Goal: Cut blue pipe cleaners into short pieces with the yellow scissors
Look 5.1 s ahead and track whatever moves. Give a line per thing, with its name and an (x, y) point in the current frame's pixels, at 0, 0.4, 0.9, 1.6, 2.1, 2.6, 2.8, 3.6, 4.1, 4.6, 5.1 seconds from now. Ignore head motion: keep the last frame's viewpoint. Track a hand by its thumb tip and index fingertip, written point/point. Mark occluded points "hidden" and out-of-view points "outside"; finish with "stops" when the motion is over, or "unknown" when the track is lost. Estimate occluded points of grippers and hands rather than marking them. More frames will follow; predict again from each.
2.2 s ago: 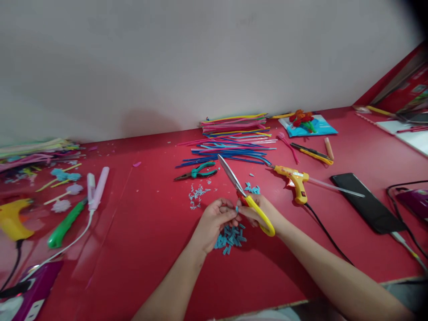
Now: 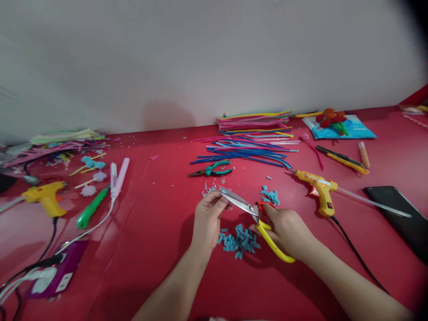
yellow-handled scissors: (255, 212) (255, 212) (256, 212) (270, 195) (260, 201) (255, 206) (253, 208) (254, 209) (254, 210) (256, 208) (268, 194)
short blue pipe cleaner piece: (223, 193) (223, 193) (223, 193) (253, 214) (249, 214) (231, 196) (224, 193) (224, 192) (223, 192) (224, 192) (254, 215)
left hand: (204, 198)/(203, 196) (204, 198)/(203, 196) (204, 198)/(203, 196) (230, 216)/(233, 217) (230, 217)/(229, 216) (211, 200)/(210, 198) (204, 197)/(203, 194) (203, 197)/(202, 195) (203, 197)/(202, 196) (204, 197)/(204, 195) (229, 214)/(232, 217)
right hand: (234, 223)/(243, 219) (234, 223)/(244, 220) (235, 222)/(246, 219) (233, 208)/(232, 209) (231, 212)/(235, 214) (232, 218)/(240, 212) (232, 222)/(239, 212) (234, 220)/(243, 215) (235, 220)/(245, 216) (236, 217)/(245, 215) (233, 209)/(233, 210)

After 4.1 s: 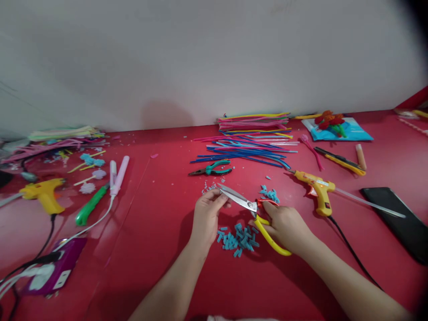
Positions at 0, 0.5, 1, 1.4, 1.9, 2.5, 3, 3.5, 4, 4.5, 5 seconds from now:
yellow-handled scissors: (253, 209) (255, 207) (267, 194) (260, 200) (251, 207) (252, 207) (253, 208) (253, 204) (266, 194) (259, 200) (249, 208)
short blue pipe cleaner piece: (223, 191) (224, 191) (253, 213) (246, 210) (222, 192) (222, 192) (222, 192) (226, 193) (254, 214) (245, 206) (222, 191)
left hand: (203, 195)/(203, 194) (204, 195)/(204, 193) (228, 213)/(231, 216) (227, 212)/(226, 211) (202, 195)/(203, 194) (202, 196)/(202, 194) (202, 195)/(203, 194) (207, 196)/(207, 195) (229, 215)/(231, 217) (221, 207)/(220, 206) (201, 195)/(201, 195)
right hand: (234, 218)/(244, 215) (235, 216)/(244, 214) (233, 208)/(232, 208) (230, 212)/(239, 212) (232, 219)/(242, 214) (233, 218)/(242, 214) (233, 219)/(244, 215) (234, 212)/(241, 212) (233, 209)/(232, 208) (231, 212)/(239, 212) (228, 220)/(237, 212)

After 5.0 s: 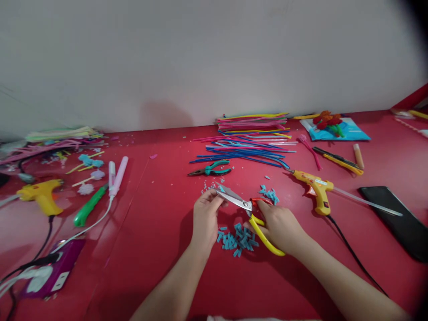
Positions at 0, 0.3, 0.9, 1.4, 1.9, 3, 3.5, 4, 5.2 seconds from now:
yellow-handled scissors: (248, 208) (249, 208) (250, 208) (251, 207) (258, 199) (268, 193) (266, 194) (271, 187) (260, 203)
short blue pipe cleaner piece: (221, 191) (220, 191) (221, 191) (221, 191) (239, 202) (252, 211) (253, 213) hidden hidden
left hand: (200, 194)/(200, 195) (200, 194)/(199, 193) (200, 194)/(200, 192) (200, 195)/(201, 191) (215, 205)/(214, 202) (227, 210)/(229, 214) (227, 211)/(228, 215) (212, 202)/(213, 203) (227, 212)/(228, 213)
right hand: (228, 220)/(236, 212) (229, 218)/(237, 213) (229, 218)/(240, 215) (231, 217)/(241, 214) (229, 208)/(230, 208) (231, 202)/(233, 208) (233, 206)/(235, 211) (251, 195)/(255, 198) (233, 213)/(235, 214)

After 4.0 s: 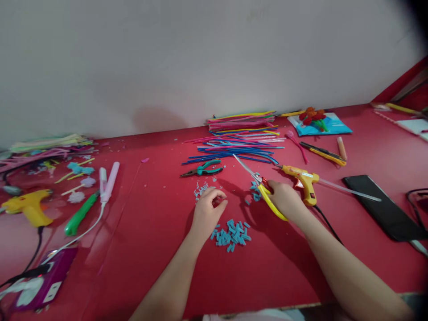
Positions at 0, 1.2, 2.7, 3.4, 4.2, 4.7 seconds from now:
yellow-handled scissors: (258, 181) (247, 197) (244, 198) (246, 194) (241, 202) (241, 202)
short blue pipe cleaner piece: hidden (239, 207) (224, 194) (230, 198) (212, 188) (211, 189)
left hand: (203, 200)/(204, 200) (216, 207)/(218, 209) (201, 198)/(201, 197) (207, 200)/(207, 200) (191, 193)/(191, 193) (191, 193)/(191, 193)
right hand: (240, 190)/(245, 193) (222, 208)/(225, 209) (220, 207)/(225, 206) (221, 205)/(226, 204) (220, 213)/(230, 207) (220, 214)/(232, 209)

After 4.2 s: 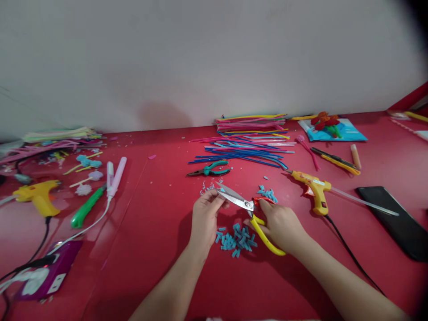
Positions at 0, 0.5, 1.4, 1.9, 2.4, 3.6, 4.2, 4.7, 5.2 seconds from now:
yellow-handled scissors: (250, 208) (251, 208) (252, 208) (263, 198) (261, 199) (249, 207) stops
short blue pipe cleaner piece: (222, 192) (222, 192) (222, 192) (243, 205) (251, 215) (222, 191) stops
left hand: (200, 195)/(200, 195) (200, 195)/(200, 195) (201, 195)/(200, 195) (218, 205)/(220, 205) (229, 217)/(229, 216) (201, 196)/(202, 194) stops
right hand: (228, 218)/(238, 211) (228, 218)/(240, 214) (230, 217)/(242, 215) (229, 207)/(232, 210) (230, 211)/(234, 212) (228, 219)/(237, 213) stops

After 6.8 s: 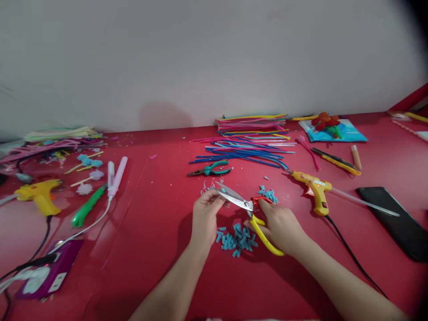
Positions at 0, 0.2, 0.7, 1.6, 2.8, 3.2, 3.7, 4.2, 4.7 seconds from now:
yellow-handled scissors: (249, 208) (250, 208) (250, 208) (259, 202) (256, 205) (260, 203) (250, 207) stops
short blue pipe cleaner piece: (222, 192) (222, 192) (222, 192) (236, 198) (250, 215) (239, 201) (223, 192) stops
left hand: (202, 196)/(202, 194) (202, 196)/(202, 194) (202, 197)/(201, 195) (214, 202)/(216, 200) (227, 217)/(229, 217) (215, 204)/(215, 202) (202, 197)/(203, 195) stops

